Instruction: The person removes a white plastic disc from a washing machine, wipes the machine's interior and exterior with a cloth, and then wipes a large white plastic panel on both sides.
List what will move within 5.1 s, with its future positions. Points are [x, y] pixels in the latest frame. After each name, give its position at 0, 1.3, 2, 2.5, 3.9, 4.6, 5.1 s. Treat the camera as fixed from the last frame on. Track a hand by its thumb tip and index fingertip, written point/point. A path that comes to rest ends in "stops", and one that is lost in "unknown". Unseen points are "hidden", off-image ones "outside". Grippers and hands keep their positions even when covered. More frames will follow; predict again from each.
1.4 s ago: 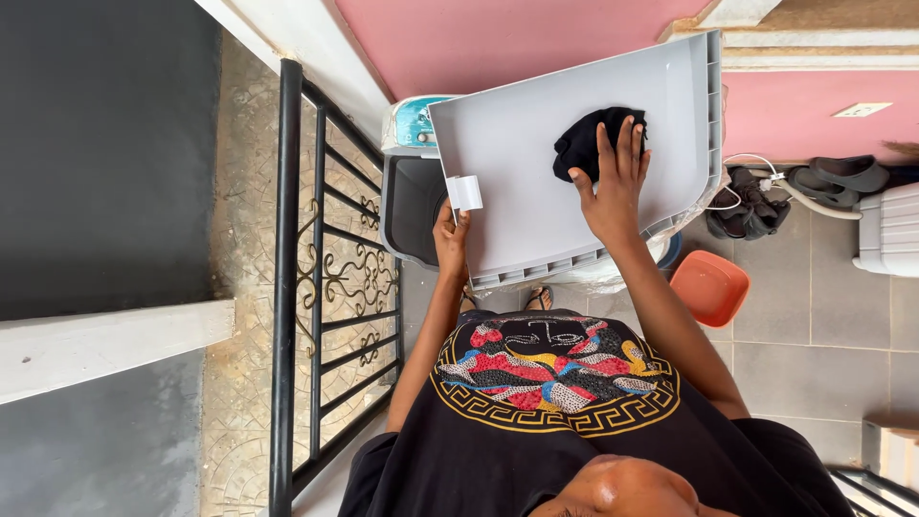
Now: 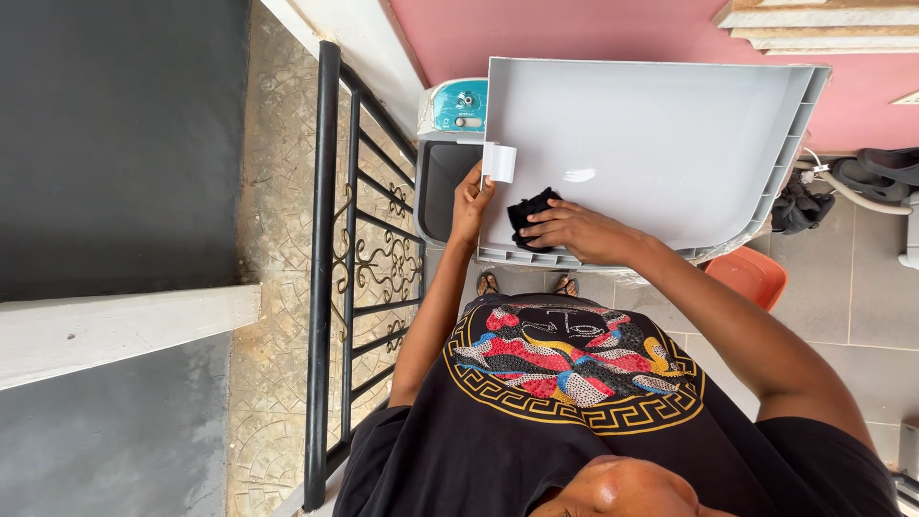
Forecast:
large white plastic panel: [639, 161] [617, 157] [609, 140] [648, 143] [628, 119] [603, 93] [603, 92]
black cloth: [534, 220] [506, 80] [708, 52] [532, 80] [519, 96] [576, 183] [549, 167]
left hand: [494, 176]/[492, 155] [492, 184]/[482, 158] [484, 179]/[474, 151] [499, 176]/[493, 146] [482, 174]/[477, 142] [465, 165]/[467, 143] [474, 166]/[473, 144]
right hand: [564, 240]/[530, 246] [521, 108]/[489, 72] [672, 87]/[684, 40] [507, 131]/[503, 87] [501, 158]/[494, 107] [600, 202]/[566, 207] [584, 197]/[531, 199]

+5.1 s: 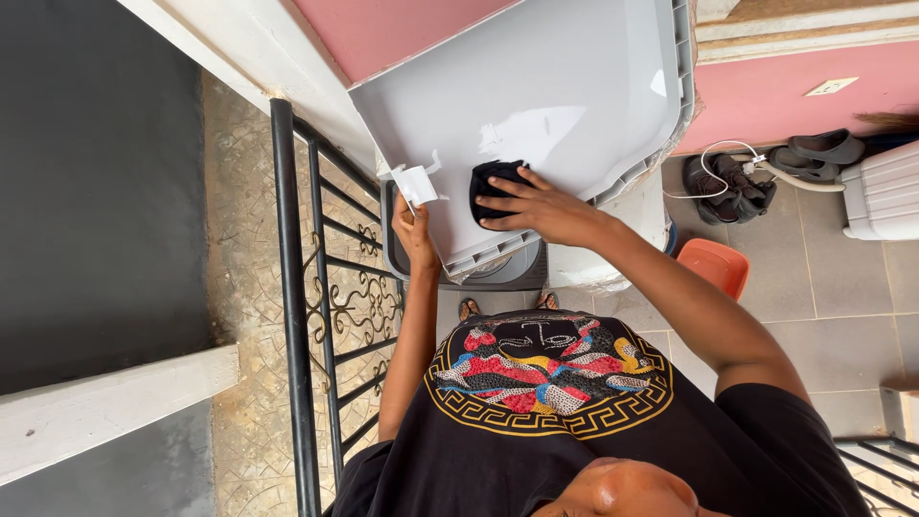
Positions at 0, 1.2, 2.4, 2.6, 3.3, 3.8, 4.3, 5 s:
large white plastic panel: [534, 118] [545, 131] [534, 136] [533, 134] [511, 111] [522, 112] [530, 118] [496, 122]
black cloth: [497, 192] [491, 163] [622, 37] [626, 62] [532, 191] [488, 234] [488, 240] [550, 187]
left hand: [423, 200]/[421, 179] [428, 205]/[421, 180] [433, 206]/[420, 177] [435, 206]/[419, 176] [417, 197]/[400, 167] [413, 195]/[407, 171] [430, 205]/[416, 180] [411, 212]/[397, 181]
right hand: [534, 216]/[484, 225] [478, 211]/[461, 170] [597, 64]/[624, 17] [597, 90]/[629, 47] [525, 197]/[542, 187] [501, 238]/[485, 234] [498, 248]/[481, 240] [539, 208]/[547, 191]

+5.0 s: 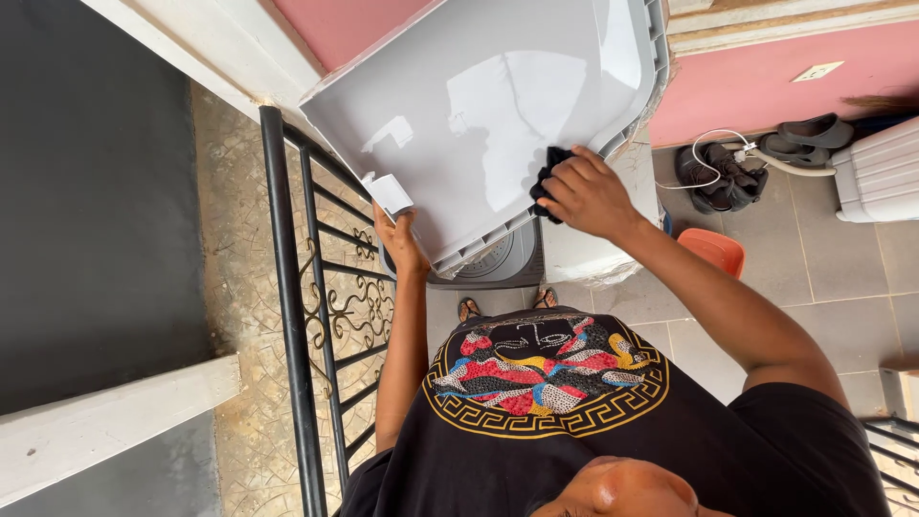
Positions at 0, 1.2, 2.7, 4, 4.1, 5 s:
large white plastic panel: [491, 121] [587, 145] [551, 130] [554, 146] [546, 152] [451, 181]
black cloth: [550, 182] [453, 99] [648, 10] [571, 70] [521, 94] [515, 103]
left hand: [410, 216]/[394, 185] [459, 223]/[449, 180] [445, 222]/[424, 175] [446, 236]/[430, 191] [442, 238]/[425, 195] [389, 274]/[366, 234]
right hand: [539, 204]/[547, 187] [442, 112]/[429, 87] [626, 35]/outside [542, 98]/[548, 65] [499, 123]/[497, 90] [518, 133]/[496, 98]

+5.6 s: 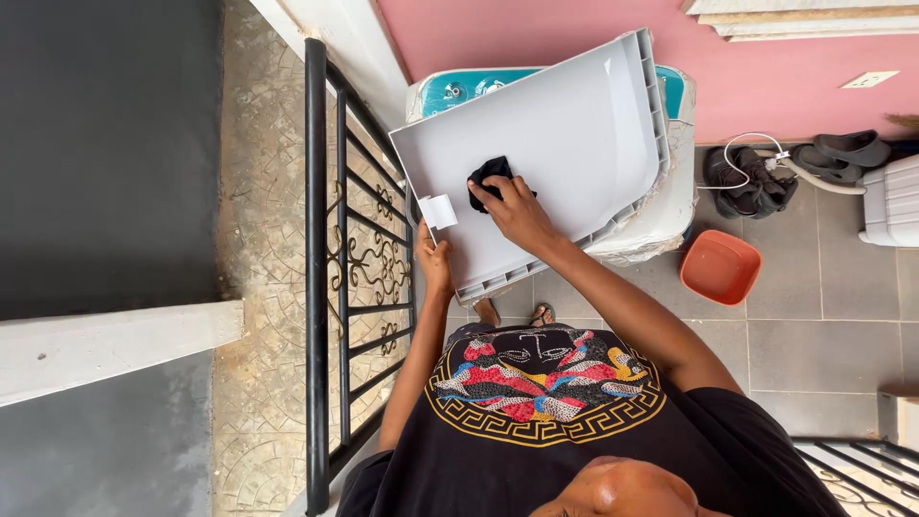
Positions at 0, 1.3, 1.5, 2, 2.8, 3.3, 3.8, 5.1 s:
large white plastic panel: [537, 164] [596, 231] [597, 238] [583, 238] [601, 239] [584, 229] [575, 210] [614, 231]
black cloth: [490, 181] [491, 220] [542, 176] [662, 171] [513, 170] [668, 160] [656, 220] [543, 234]
left hand: [448, 246]/[431, 210] [485, 276]/[482, 237] [486, 281]/[480, 241] [479, 276]/[477, 236] [488, 271]/[488, 230] [483, 264]/[480, 224] [483, 256]/[474, 215] [503, 264]/[503, 225]
right hand: [495, 208]/[472, 183] [504, 245]/[497, 234] [539, 189]/[534, 173] [653, 181]/[665, 163] [518, 183]/[508, 165] [659, 173]/[661, 153] [656, 235]/[652, 221] [541, 256]/[536, 242]

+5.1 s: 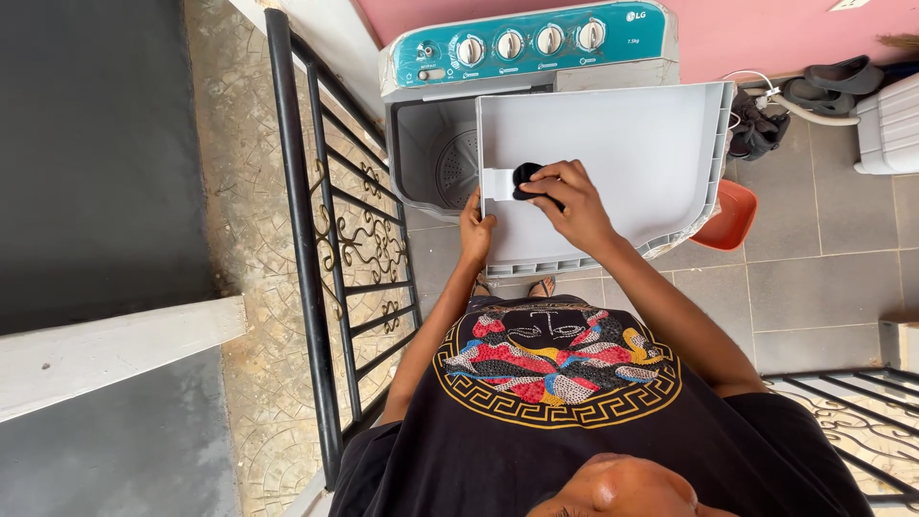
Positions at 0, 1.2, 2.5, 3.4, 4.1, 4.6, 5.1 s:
large white plastic panel: [603, 175] [611, 193] [610, 204] [612, 213] [617, 210] [575, 188] [589, 184]
black cloth: [530, 181] hidden [527, 118] [558, 96] [536, 101] [619, 97] [510, 115]
left hand: [493, 222]/[489, 182] [500, 231]/[494, 191] [498, 240]/[496, 197] [504, 238]/[502, 196] [507, 239]/[504, 195] [474, 243]/[470, 205] [481, 240]/[475, 200]
right hand: [529, 204]/[523, 190] [495, 199]/[497, 199] [526, 109]/[512, 103] [559, 78]/[559, 66] [537, 89]/[543, 73] [622, 95]/[619, 91] [514, 161]/[508, 121]

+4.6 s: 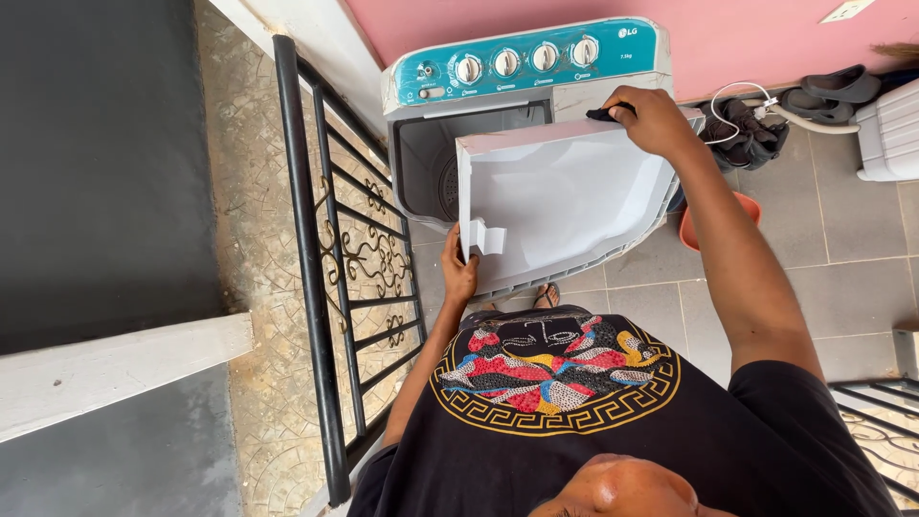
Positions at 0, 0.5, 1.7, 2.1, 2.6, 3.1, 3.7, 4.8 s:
large white plastic panel: [569, 201] [582, 198] [579, 174] [577, 173] [557, 177] [548, 178] [535, 173] [540, 168]
black cloth: [607, 113] [499, 135] [622, 90] [608, 100] [577, 117] [565, 125] [639, 99] [658, 98]
left hand: [472, 258]/[467, 221] [479, 254]/[471, 216] [484, 212]/[414, 129] [464, 186]/[444, 141] [438, 186]/[425, 157] [421, 192]/[419, 176] [410, 194]/[408, 178] [418, 185]/[410, 175]
right hand: [610, 112]/[607, 108] [504, 178]/[497, 141] [633, 106]/[618, 91] [619, 118]/[602, 102] [594, 140]/[573, 122] [589, 149]/[562, 133] [648, 137]/[632, 100] [660, 136]/[645, 102]

